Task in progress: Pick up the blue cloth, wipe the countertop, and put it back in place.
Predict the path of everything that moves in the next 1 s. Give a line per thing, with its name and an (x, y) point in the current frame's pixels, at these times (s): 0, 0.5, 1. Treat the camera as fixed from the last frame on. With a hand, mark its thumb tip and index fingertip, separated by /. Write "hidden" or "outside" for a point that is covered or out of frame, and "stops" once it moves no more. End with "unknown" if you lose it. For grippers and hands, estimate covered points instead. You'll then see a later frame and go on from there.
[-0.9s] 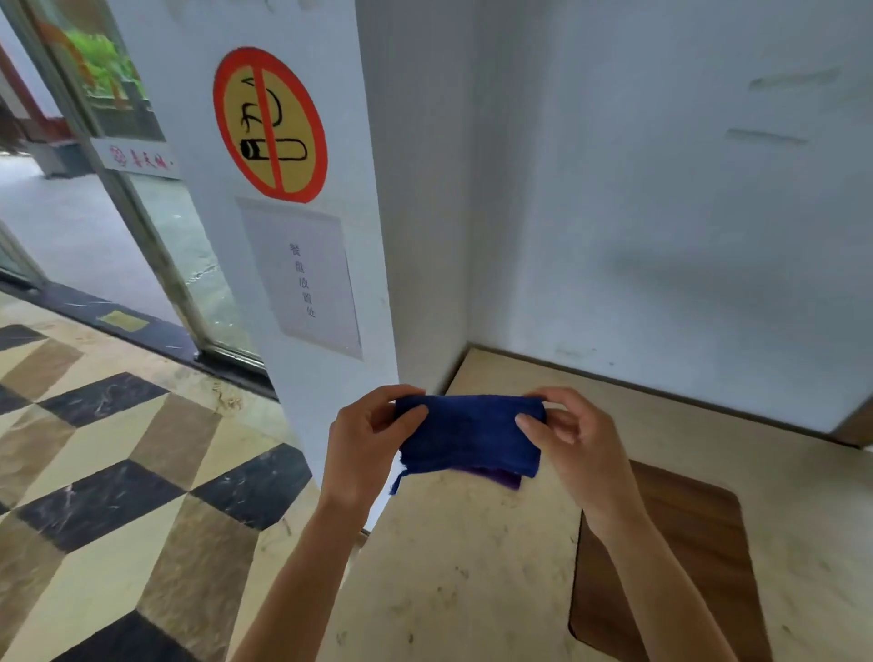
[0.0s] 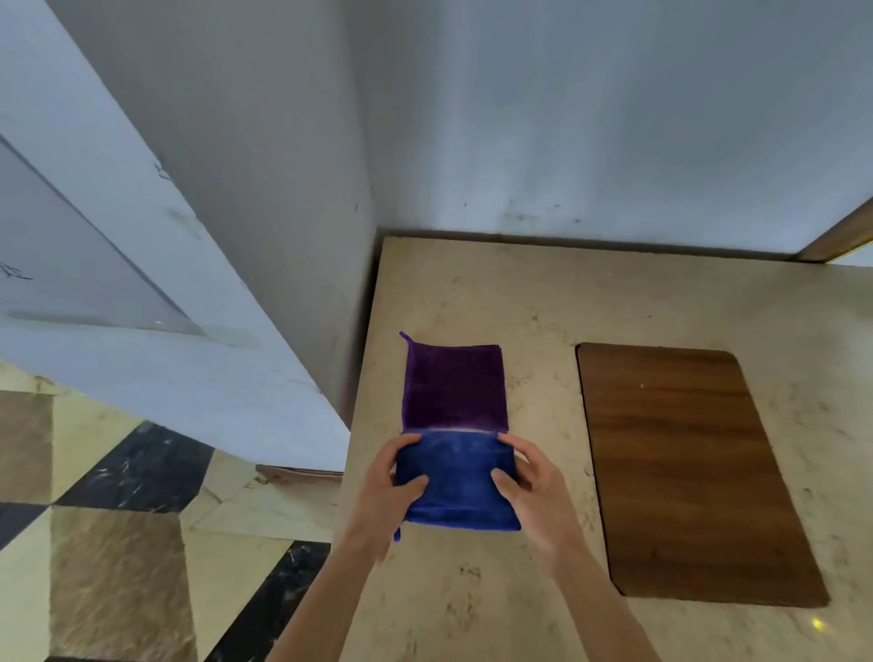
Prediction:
blue cloth: (458, 479) (464, 533) (463, 539)
left hand: (419, 484)/(423, 442) (427, 552)/(418, 495) (428, 573)/(420, 499)
right hand: (496, 478)/(494, 443) (504, 531)/(504, 490) (500, 559)/(506, 494)

